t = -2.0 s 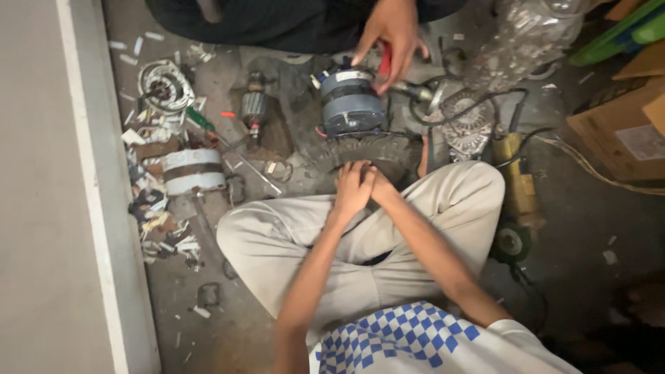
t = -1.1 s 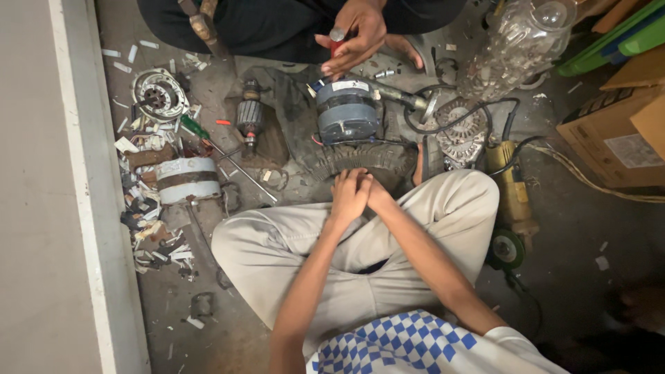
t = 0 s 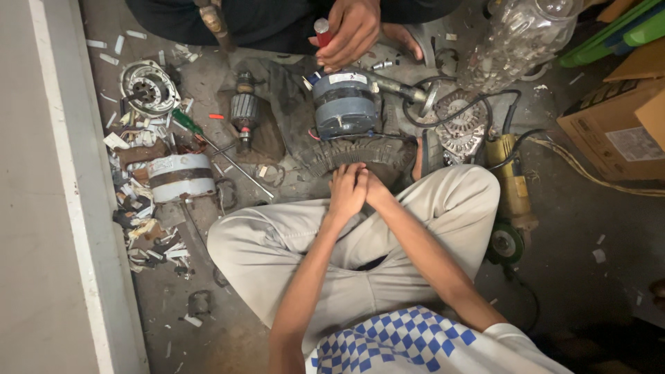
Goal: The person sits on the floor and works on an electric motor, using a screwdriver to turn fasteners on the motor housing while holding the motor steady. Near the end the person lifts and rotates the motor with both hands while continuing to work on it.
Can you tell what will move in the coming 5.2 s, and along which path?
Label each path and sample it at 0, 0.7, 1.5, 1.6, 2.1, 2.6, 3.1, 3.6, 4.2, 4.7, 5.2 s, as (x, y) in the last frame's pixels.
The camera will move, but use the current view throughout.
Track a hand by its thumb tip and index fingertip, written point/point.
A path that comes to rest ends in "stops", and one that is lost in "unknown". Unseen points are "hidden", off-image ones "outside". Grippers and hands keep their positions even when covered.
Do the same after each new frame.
blue-grey electric motor: (345, 104) (345, 104) (345, 102) (341, 104) (344, 106) (344, 105) (345, 106) (347, 106) (353, 97) (356, 79) (348, 96)
left hand: (364, 173)/(363, 166) (365, 173)/(363, 165) (330, 134)/(300, 103) (335, 131)/(305, 100) (341, 136)/(313, 119) (339, 137)/(317, 127) (339, 137)/(317, 125) (340, 136)/(319, 126) (346, 128)/(325, 121) (346, 114)/(326, 106) (342, 128)/(321, 118)
right hand: (338, 184)/(336, 175) (337, 183)/(336, 176) (359, 127)/(381, 99) (352, 128)/(380, 88) (346, 138)/(381, 92) (344, 136)/(379, 94) (344, 135)/(381, 96) (346, 134)/(382, 96) (347, 126)/(382, 86) (352, 113)/(383, 72) (348, 127)/(384, 91)

